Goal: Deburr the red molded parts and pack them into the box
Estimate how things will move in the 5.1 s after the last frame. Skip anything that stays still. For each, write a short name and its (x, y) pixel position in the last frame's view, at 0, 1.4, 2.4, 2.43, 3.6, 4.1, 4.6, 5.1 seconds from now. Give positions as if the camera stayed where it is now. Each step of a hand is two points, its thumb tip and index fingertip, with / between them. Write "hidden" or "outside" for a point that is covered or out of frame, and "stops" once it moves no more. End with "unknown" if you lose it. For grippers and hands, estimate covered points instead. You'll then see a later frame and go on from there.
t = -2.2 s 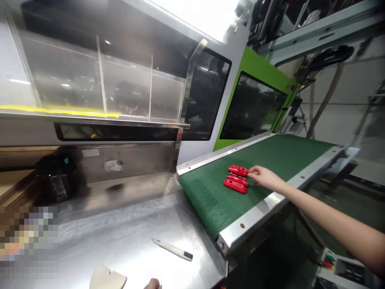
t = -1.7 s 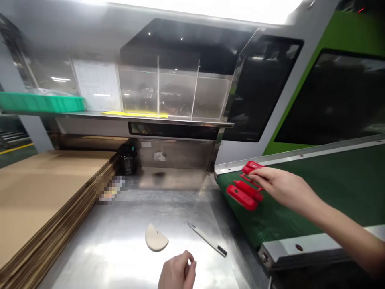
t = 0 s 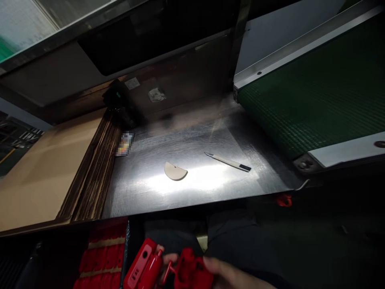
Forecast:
red molded plastic part: (144, 266) (161, 251) (157, 255) (156, 254) hidden (215, 268) (211, 260) (216, 283)
red molded plastic part: (192, 271) (207, 170) stops
thin red plastic runner: (168, 271) (182, 246) (190, 287) (191, 288) hidden hidden hidden hidden
left hand: (135, 262)/(155, 251) (159, 274)/(168, 233) outside/(163, 229) outside/(163, 228) unknown
right hand: (201, 264)/(180, 266) (177, 271)/(181, 268) (174, 259)/(184, 274) (174, 259)/(185, 273) unknown

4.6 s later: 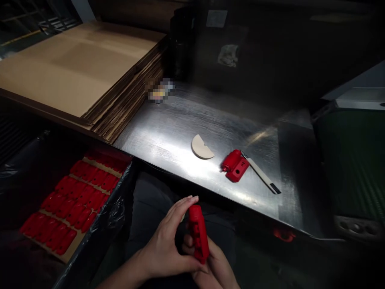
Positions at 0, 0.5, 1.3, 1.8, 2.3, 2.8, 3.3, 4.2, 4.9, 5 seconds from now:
red molded plastic part: (198, 234) (195, 251) (184, 288) (181, 286) (181, 285) (182, 286) outside outside stops
white utility knife: (262, 174) (258, 171) (219, 258) (196, 258) (195, 258) (195, 259) (196, 263) (197, 274) stops
left hand: (204, 275)/(193, 202) outside/(191, 213) outside/(191, 248) outside/(188, 245) outside/(187, 245) outside/(189, 245) outside/(190, 249) outside/(194, 257) stops
right hand: (198, 231)/(191, 235) (253, 186)/(247, 192) (215, 260)/(214, 273) (192, 259)/(189, 275) (193, 260)/(188, 274) (196, 262)/(192, 275) (197, 266)/(195, 277) (197, 276)/outside (197, 276)/outside (196, 276)/outside

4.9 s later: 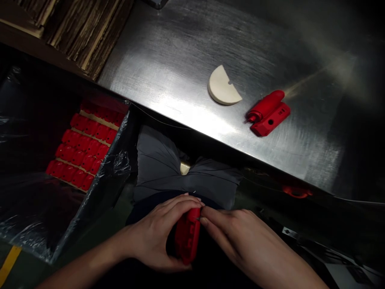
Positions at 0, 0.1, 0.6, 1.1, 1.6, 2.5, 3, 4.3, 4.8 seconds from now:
red molded plastic part: (188, 235) (188, 235) (188, 233) (190, 229) (181, 199) (153, 149) (160, 149) (156, 150) (153, 155)
white utility knife: (201, 218) (201, 219) (201, 217) (227, 200) (345, 142) (332, 146) stops
cream half-round pad: (223, 87) (223, 87) (223, 87) (223, 87) (223, 87) (206, 131) (185, 156) (179, 157) (201, 136)
left hand: (190, 275)/(200, 206) (190, 274)/(201, 206) (190, 272)/(201, 204) (198, 270)/(203, 200) (176, 249)/(177, 162) (158, 164)/(137, 134) (174, 163)/(146, 139) (167, 161)/(144, 139) (149, 164)/(143, 138)
right hand: (202, 220)/(200, 234) (201, 220)/(200, 234) (203, 219)/(201, 233) (209, 197)/(213, 210) (338, 144)/(325, 134) (200, 126)/(207, 137) (185, 161)/(186, 165) (179, 163)/(179, 166) (198, 136)/(201, 139)

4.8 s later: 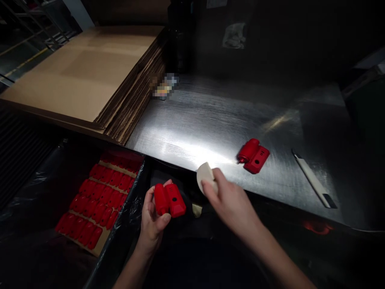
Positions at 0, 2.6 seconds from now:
red molded plastic part: (170, 201) (192, 214)
cream half-round pad: (206, 178) (211, 141)
left hand: (169, 210)/(160, 185) (190, 201)/(200, 203)

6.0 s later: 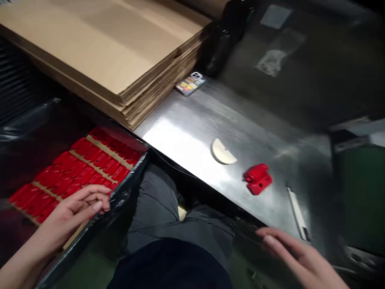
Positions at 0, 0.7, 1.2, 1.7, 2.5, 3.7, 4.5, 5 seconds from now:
red molded plastic part: (257, 178) (239, 219) (207, 237) (194, 270) (190, 285) outside outside outside
white utility knife: (298, 212) (298, 212) (298, 212) (341, 215) (209, 262) (205, 271) (208, 271) (211, 268)
left hand: (103, 202)/(107, 194) (253, 285)/(234, 208) (224, 286)/(209, 208) outside/(201, 234) outside/(204, 245) outside/(211, 255) outside/(212, 252) outside/(212, 251)
right hand: (265, 239)/(257, 235) (242, 237)/(266, 196) (272, 225)/(267, 210) (329, 213)/(320, 214) (214, 263)/(212, 283) (209, 276)/(202, 280) (213, 274)/outside (217, 268)/(216, 288)

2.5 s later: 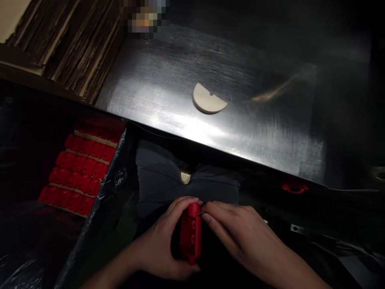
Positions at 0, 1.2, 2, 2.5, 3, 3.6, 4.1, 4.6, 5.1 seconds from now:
red molded plastic part: (191, 233) (192, 238) (193, 238) (194, 235) (197, 234) (199, 235) (175, 205) (154, 171) (154, 162)
white utility knife: (204, 213) (203, 220) (204, 220) (205, 218) (233, 214) (267, 201) (333, 138) (336, 138) (336, 138)
cream half-round pad: (208, 100) (208, 100) (208, 100) (208, 100) (208, 100) (208, 100) (208, 100) (205, 99) (204, 149)
left hand: (196, 277)/(196, 200) (194, 274)/(201, 207) (196, 272)/(202, 205) (197, 270)/(202, 204) (204, 268)/(206, 203) (204, 269)/(207, 204) (167, 238)/(170, 172) (146, 190)/(148, 149) (164, 179)/(139, 147)
right hand: (204, 213)/(206, 229) (204, 224)/(198, 228) (206, 222)/(206, 234) (208, 217)/(210, 233) (214, 215)/(211, 217) (248, 190)/(246, 195) (318, 135)/(328, 119) (221, 102)/(221, 89) (202, 154)/(202, 153)

